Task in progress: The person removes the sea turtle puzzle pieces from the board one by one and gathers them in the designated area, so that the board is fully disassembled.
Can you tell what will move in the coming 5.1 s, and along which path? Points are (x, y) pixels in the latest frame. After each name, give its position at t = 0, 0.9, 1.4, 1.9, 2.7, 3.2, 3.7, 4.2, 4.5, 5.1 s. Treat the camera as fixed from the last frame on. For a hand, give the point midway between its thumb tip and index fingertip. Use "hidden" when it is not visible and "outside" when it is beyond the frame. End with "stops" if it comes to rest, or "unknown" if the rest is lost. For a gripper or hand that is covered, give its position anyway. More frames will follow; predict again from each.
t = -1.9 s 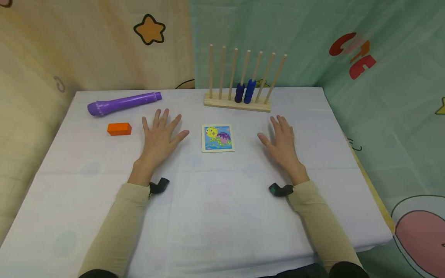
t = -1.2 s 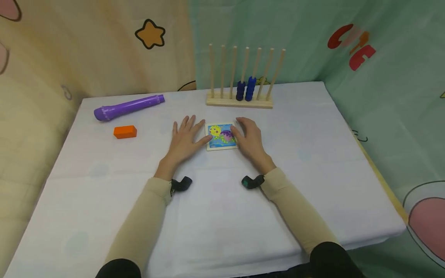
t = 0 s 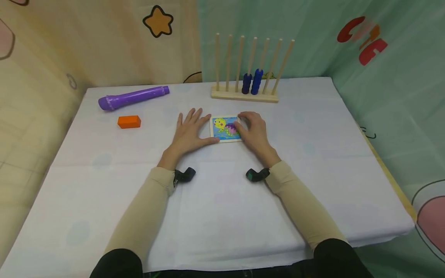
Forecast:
right hand: (235, 119) (236, 119) (237, 118) (236, 119) (215, 119) (214, 119) (214, 118) (222, 109) (221, 111) (214, 118)

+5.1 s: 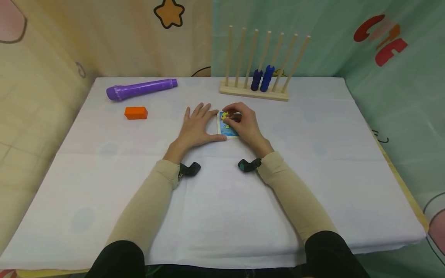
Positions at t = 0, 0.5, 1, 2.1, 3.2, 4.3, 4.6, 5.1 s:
blue puzzle piece with yellow turtle head: (225, 116) (225, 114) (225, 115) (260, 110) stops
right hand: (222, 114) (222, 113) (222, 114) (263, 101) (223, 118) (224, 119) (225, 118) (226, 115)

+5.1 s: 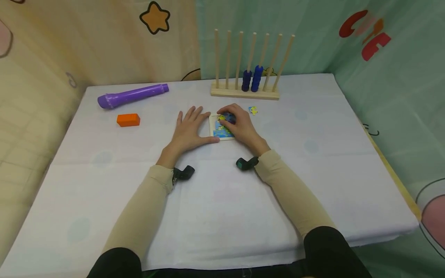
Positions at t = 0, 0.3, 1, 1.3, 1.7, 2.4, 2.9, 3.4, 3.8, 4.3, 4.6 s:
blue puzzle piece with yellow patch: (224, 118) (225, 116) (224, 116) (226, 114) (237, 108) (265, 107) (262, 109) (263, 110) stops
right hand: (217, 116) (219, 115) (218, 116) (219, 113) (233, 104) (265, 102) (255, 108) (253, 105) (236, 113) (228, 121) (227, 120)

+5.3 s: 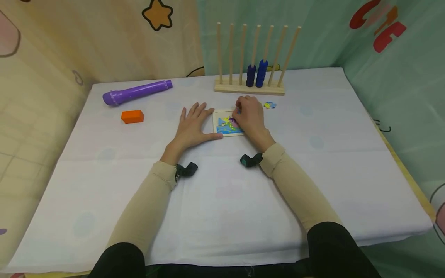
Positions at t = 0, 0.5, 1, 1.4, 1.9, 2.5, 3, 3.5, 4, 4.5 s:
mostly blue corner puzzle piece: hidden hidden (240, 111) (241, 112) (278, 105) stops
right hand: (234, 108) (235, 110) (235, 108) (237, 103) (279, 93) (280, 102) (266, 99) (224, 120) (223, 121) (228, 116)

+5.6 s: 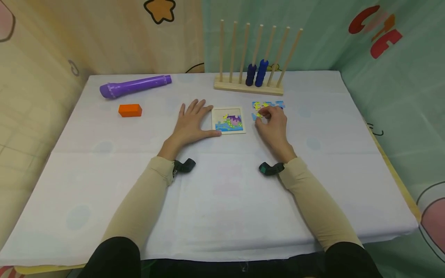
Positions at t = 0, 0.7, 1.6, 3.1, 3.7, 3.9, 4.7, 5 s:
yellow and purple puzzle piece: (229, 120) (229, 120) (228, 118) (245, 114) (271, 113) stops
right hand: (259, 115) (259, 113) (221, 114) (245, 109) (274, 110) (275, 110) (247, 116) (240, 123)

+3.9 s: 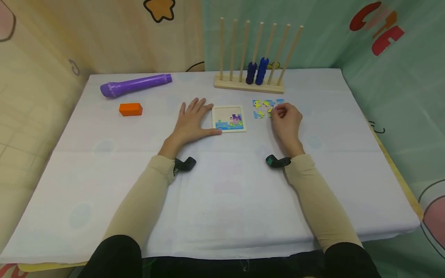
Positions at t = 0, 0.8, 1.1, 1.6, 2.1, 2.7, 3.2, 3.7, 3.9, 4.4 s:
puzzle piece with purple turtle shell: (237, 117) (237, 117) (238, 121) (238, 122) (237, 122) (238, 122) (238, 121) (253, 111) (268, 109) (282, 111)
right hand: (275, 109) (247, 115) (241, 121) (241, 123) (242, 123) (241, 123) (242, 121) (257, 108) (272, 105) (289, 107)

